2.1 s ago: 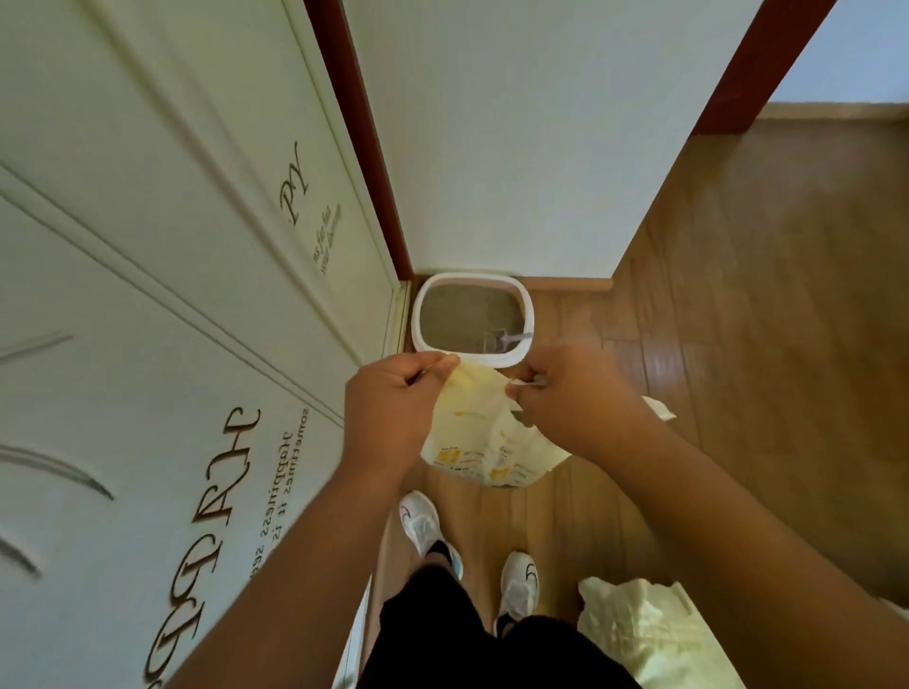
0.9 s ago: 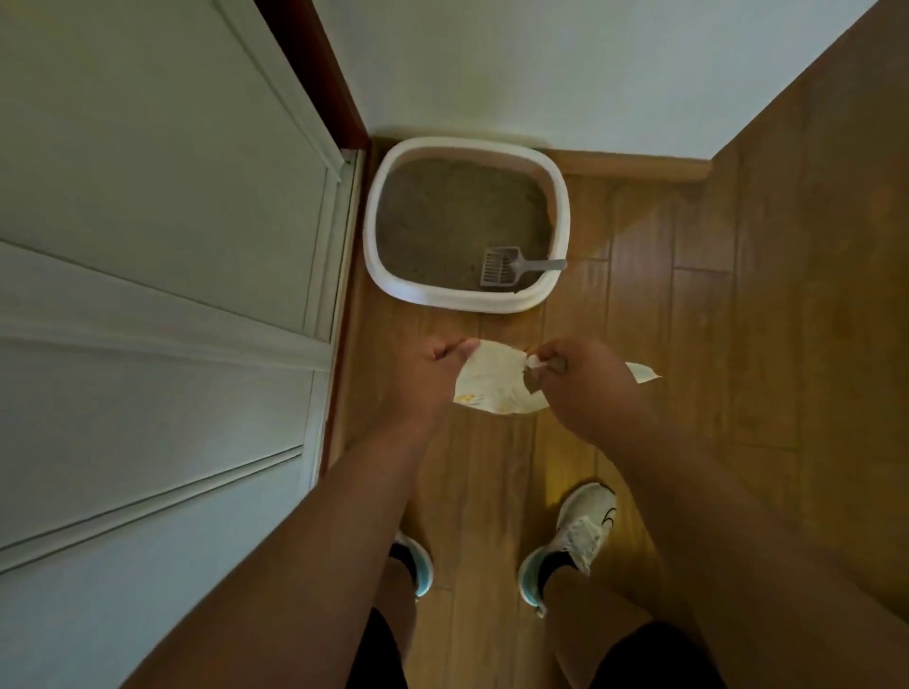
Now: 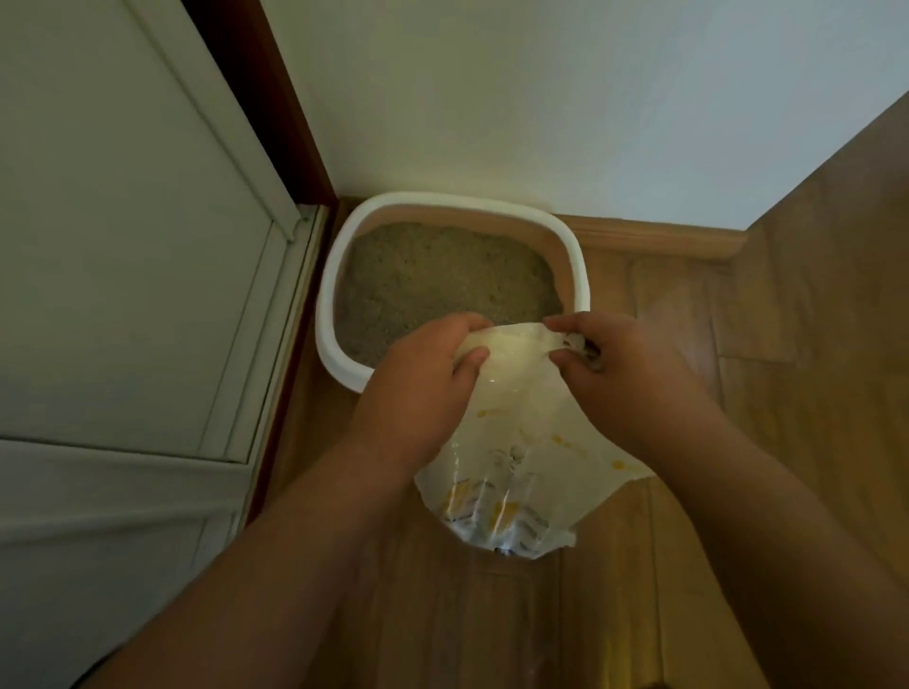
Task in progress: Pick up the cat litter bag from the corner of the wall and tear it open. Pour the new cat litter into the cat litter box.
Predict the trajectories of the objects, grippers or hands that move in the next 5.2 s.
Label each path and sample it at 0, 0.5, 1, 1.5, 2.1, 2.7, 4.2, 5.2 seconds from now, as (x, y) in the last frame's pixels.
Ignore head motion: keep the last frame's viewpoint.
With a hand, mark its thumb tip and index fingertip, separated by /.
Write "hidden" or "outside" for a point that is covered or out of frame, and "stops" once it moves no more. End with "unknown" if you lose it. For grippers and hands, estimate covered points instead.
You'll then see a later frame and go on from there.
pale yellow cat litter bag: (517, 443) (513, 440) (528, 445) (516, 441) (538, 468) (528, 452) (538, 461) (515, 475)
left hand: (483, 344)/(491, 321) (484, 330)/(501, 287) (511, 354)/(514, 321) (424, 314)/(430, 312) (560, 376)/(585, 360) (502, 380)/(527, 359) (586, 384)/(552, 360) (538, 372)/(557, 309)
right hand: (555, 346)/(544, 315) (538, 350)/(532, 289) (543, 358)/(540, 294) (570, 339)/(580, 351) (596, 366)/(580, 326) (564, 341)/(571, 360) (568, 351)/(566, 354) (515, 445)/(522, 371)

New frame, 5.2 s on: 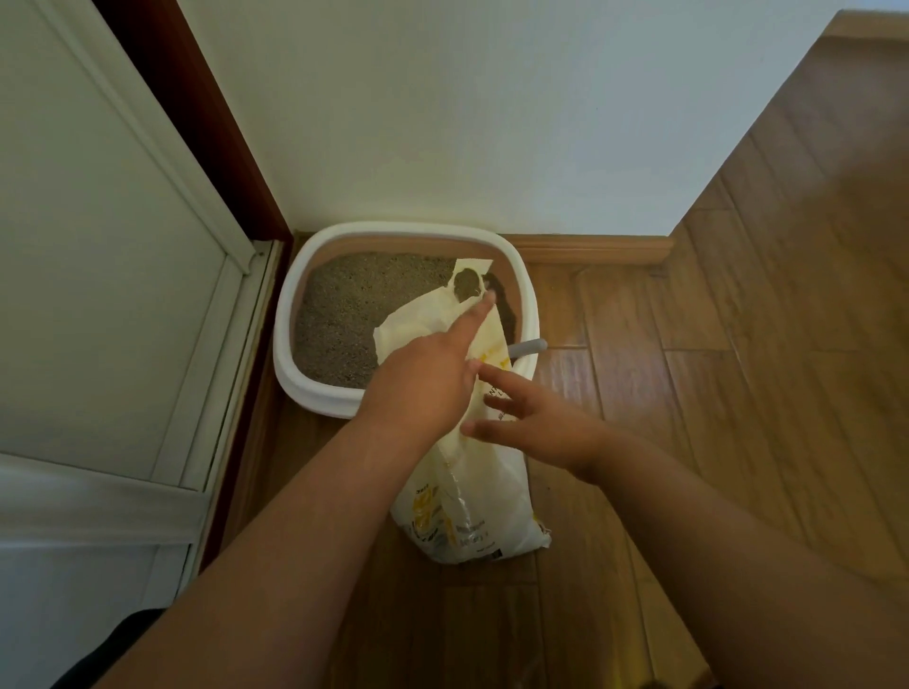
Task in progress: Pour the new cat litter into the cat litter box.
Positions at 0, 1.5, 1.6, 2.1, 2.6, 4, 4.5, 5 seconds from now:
pale yellow cat litter bag: (466, 455) (417, 439) (413, 435) (402, 426) (443, 370) (499, 349) (496, 343) (495, 329)
left hand: (478, 353)/(488, 293) (438, 330)/(448, 317) (432, 328)/(443, 316) (409, 310)/(420, 296) (440, 212)/(445, 199) (413, 226)/(448, 200) (400, 208)/(428, 183) (360, 204)/(378, 184)
right hand: (462, 425)/(466, 359) (478, 504)/(487, 429) (470, 509)/(487, 436) (467, 527)/(469, 456) (502, 451)/(508, 438) (603, 380)/(582, 371) (623, 375)/(608, 386) (624, 353)/(611, 363)

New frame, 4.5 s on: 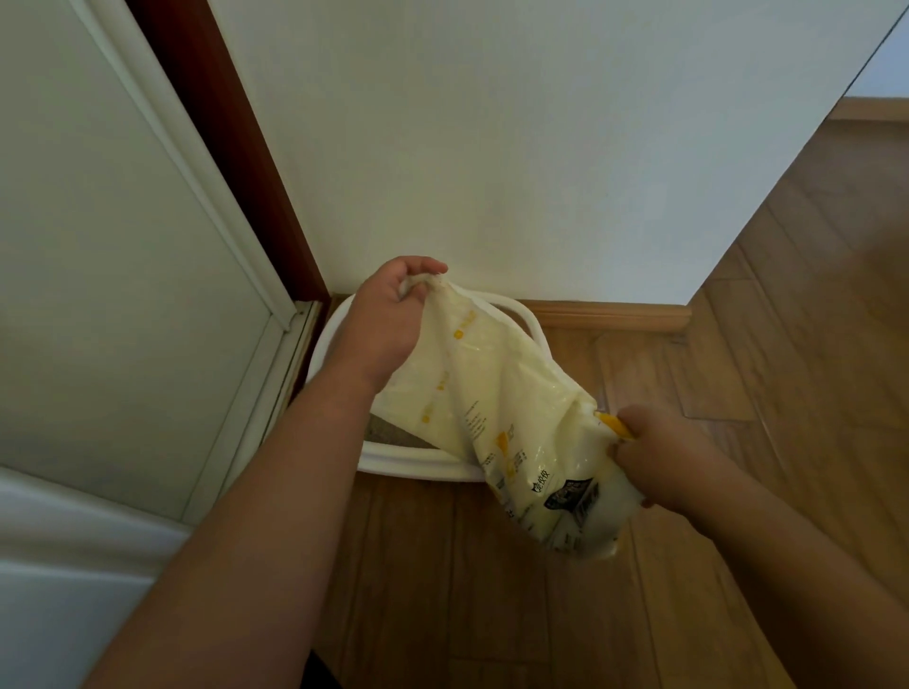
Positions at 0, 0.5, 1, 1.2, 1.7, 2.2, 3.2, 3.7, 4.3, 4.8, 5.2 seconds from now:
pale yellow cat litter bag: (503, 409) (502, 396) (496, 404) (494, 404) (491, 405) (495, 412) (529, 438) (538, 452) (516, 452) (517, 437) (517, 438)
left hand: (422, 287)/(446, 267) (388, 282)/(403, 267) (376, 303)/(388, 286) (372, 305)/(384, 290) (366, 310)/(374, 294) (368, 316)/(375, 301) (443, 329)/(470, 316) (471, 341)/(500, 330) (483, 345)/(484, 311) (402, 387)/(401, 351) (395, 404)/(401, 358)
right hand: (625, 446)/(611, 456) (625, 425)/(613, 433) (612, 420)/(602, 425) (607, 416)/(598, 423) (593, 408)/(586, 412) (587, 405)/(582, 410) (627, 450)/(620, 442) (526, 385)/(524, 335) (503, 347)/(501, 341) (517, 352)/(515, 341) (528, 352)/(524, 341)

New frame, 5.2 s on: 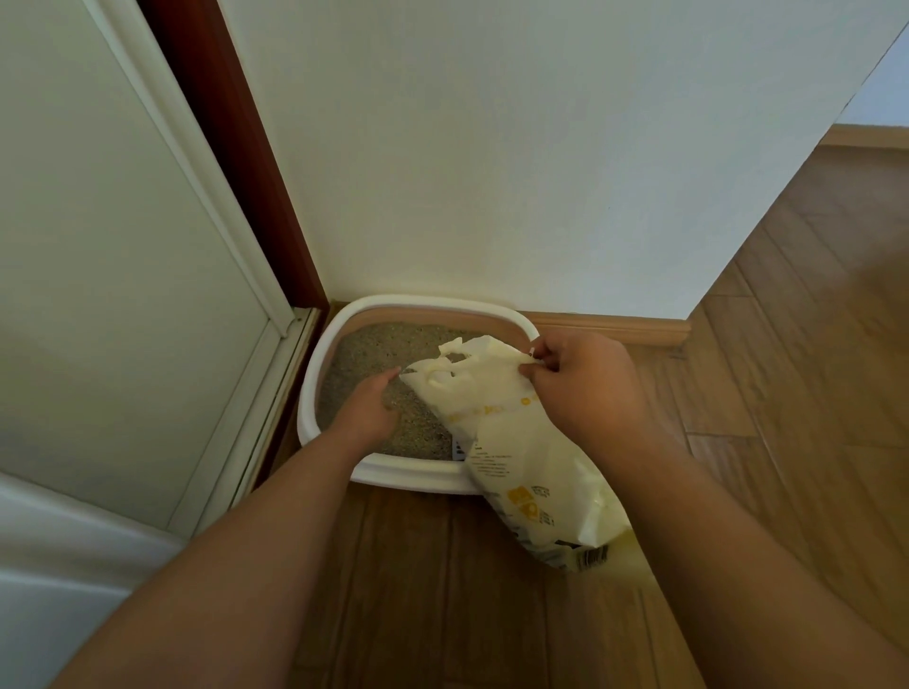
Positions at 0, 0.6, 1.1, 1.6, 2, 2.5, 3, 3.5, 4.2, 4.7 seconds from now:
pale yellow cat litter bag: (518, 448) (556, 440) (573, 436) (580, 435) (597, 429) (610, 452) (607, 458) (612, 456) (607, 444) (613, 438)
left hand: (393, 412)/(400, 365) (424, 386)/(418, 386) (431, 381)/(440, 376) (456, 367)/(464, 373) (482, 371)/(496, 374) (507, 369)/(518, 372) (523, 365)/(534, 370) (549, 405)/(543, 378) (556, 392)/(546, 380) (558, 385)/(562, 377)
right hand: (532, 358)/(528, 347) (622, 350)/(601, 331) (661, 353)/(632, 325) (694, 351)/(675, 335) (747, 357)/(732, 339) (747, 384)/(736, 370) (636, 380)/(636, 374) (650, 368)/(641, 383) (690, 389)/(688, 345) (708, 391)/(712, 362)

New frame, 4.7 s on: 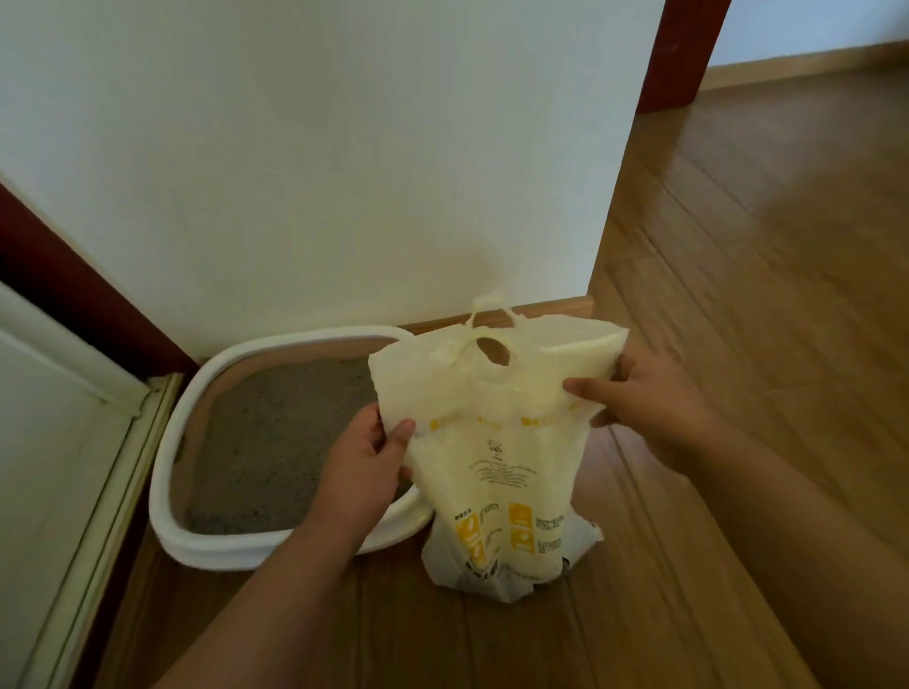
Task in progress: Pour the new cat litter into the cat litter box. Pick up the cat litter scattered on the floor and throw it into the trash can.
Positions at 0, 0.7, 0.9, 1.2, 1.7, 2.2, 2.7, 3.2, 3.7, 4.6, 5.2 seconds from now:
pale yellow cat litter bag: (500, 455) (523, 402) (527, 354) (516, 312) (502, 305) (515, 309) stops
left hand: (406, 416)/(409, 405) (437, 355)/(444, 359) (441, 315)/(447, 324) (434, 266)/(434, 277) (428, 268)/(427, 262) (398, 306)/(403, 277) (250, 493)/(260, 473) (219, 659)/(230, 622) (230, 611)/(250, 596) (176, 621)/(239, 620) (169, 583)/(241, 580)
right hand: (569, 386)/(573, 349) (622, 326)/(615, 312) (626, 288)/(615, 272) (605, 251)/(592, 243) (574, 246)/(563, 231) (493, 281)/(485, 270) (349, 443)/(373, 405) (340, 591)/(355, 569) (339, 611)/(345, 556) (362, 594)/(356, 591) (167, 663)/(171, 639)

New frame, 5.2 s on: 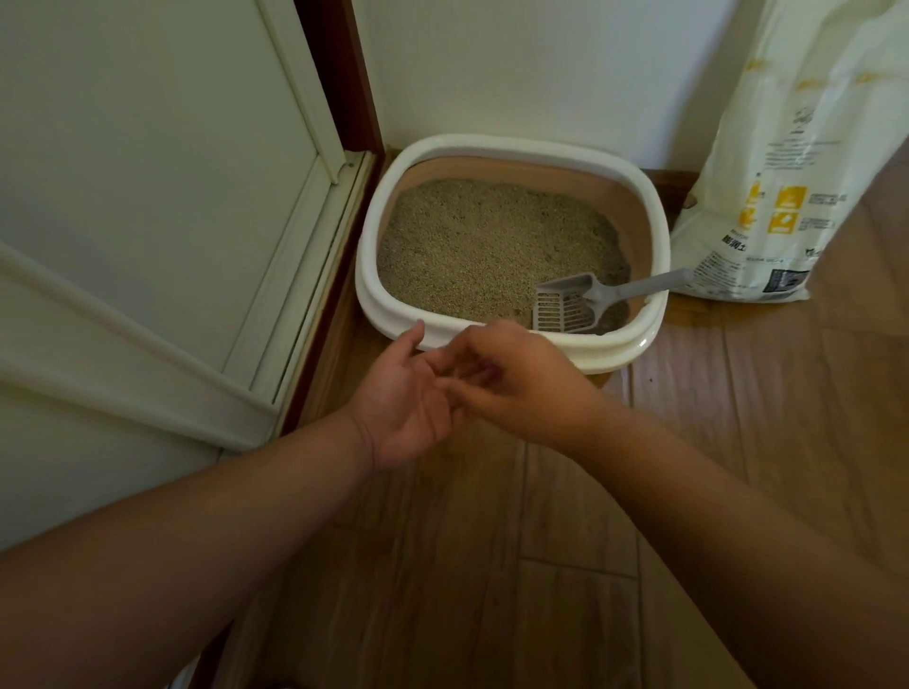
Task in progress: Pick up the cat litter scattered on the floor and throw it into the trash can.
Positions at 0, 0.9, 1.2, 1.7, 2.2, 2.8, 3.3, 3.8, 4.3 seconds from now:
small gray litter clump: hidden (393, 421) (387, 417) (394, 417) (395, 419) (398, 421) (412, 411) (400, 414) (395, 413)
round gray litter clump: (496, 372) (496, 372) (496, 372) (496, 372) hidden hidden (423, 395) (411, 398) (410, 399)
left hand: (426, 325)/(490, 344) (406, 351)/(453, 362) (403, 350)/(448, 360) (412, 352)/(454, 362) (414, 355)/(455, 364) (410, 358)/(451, 369) (425, 350)/(473, 364) (401, 338)/(463, 370) (396, 338)/(457, 367)
right hand: (448, 385)/(450, 366) (510, 435)/(514, 394) (492, 423)/(501, 363) (503, 412)/(503, 388) (502, 405)/(493, 387) (462, 383)/(470, 362) (439, 377)/(442, 370) (472, 429)/(480, 387) (475, 404)/(479, 382)

